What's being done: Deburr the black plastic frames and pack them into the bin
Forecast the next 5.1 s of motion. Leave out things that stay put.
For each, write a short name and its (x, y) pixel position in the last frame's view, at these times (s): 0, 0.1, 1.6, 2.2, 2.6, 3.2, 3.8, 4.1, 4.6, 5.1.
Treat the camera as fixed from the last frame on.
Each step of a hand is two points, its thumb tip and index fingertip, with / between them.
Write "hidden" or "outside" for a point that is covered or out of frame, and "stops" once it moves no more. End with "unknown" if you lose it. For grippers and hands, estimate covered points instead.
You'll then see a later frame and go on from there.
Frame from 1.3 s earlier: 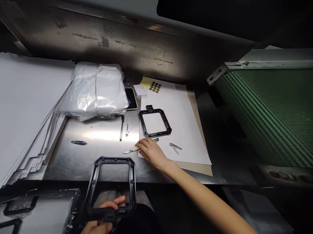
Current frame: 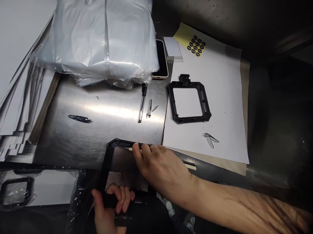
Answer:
cream utility knife: (161, 157) (161, 161) (153, 151) (164, 132) (162, 135) (161, 136) (155, 145) (155, 151) (162, 161) (156, 150)
right hand: (148, 155)/(137, 147) (147, 156)/(136, 147) (144, 151)/(151, 160) (157, 136)/(152, 128) (129, 146)/(128, 147) (131, 141)/(129, 145) (160, 146)/(151, 138) (162, 154)/(142, 142) (158, 159)/(141, 146) (158, 153)/(156, 159)

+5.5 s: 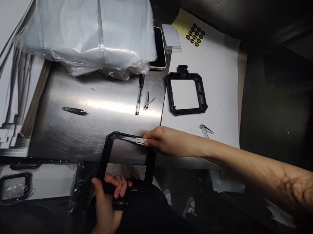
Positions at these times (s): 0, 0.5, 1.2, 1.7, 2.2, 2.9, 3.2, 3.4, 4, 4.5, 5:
cream utility knife: (150, 143) (146, 147) (159, 124) (159, 124) (159, 125) (156, 142) (161, 145) (162, 145) (150, 140) (151, 140) (173, 132)
right hand: (147, 142)/(157, 151) (142, 143)/(144, 151) (127, 140)/(129, 144) (125, 139)/(126, 142) (158, 126)/(152, 121) (151, 142)/(138, 138) (154, 144)/(143, 143) (155, 145)/(144, 143) (145, 139)/(151, 146) (145, 139)/(144, 141) (127, 138)/(127, 140)

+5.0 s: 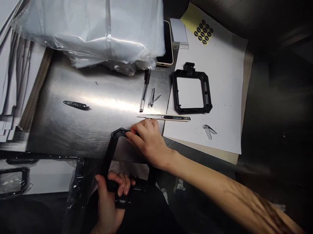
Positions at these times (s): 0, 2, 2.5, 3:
right hand: (131, 135)/(130, 137) (51, 3)/(59, 8) unknown

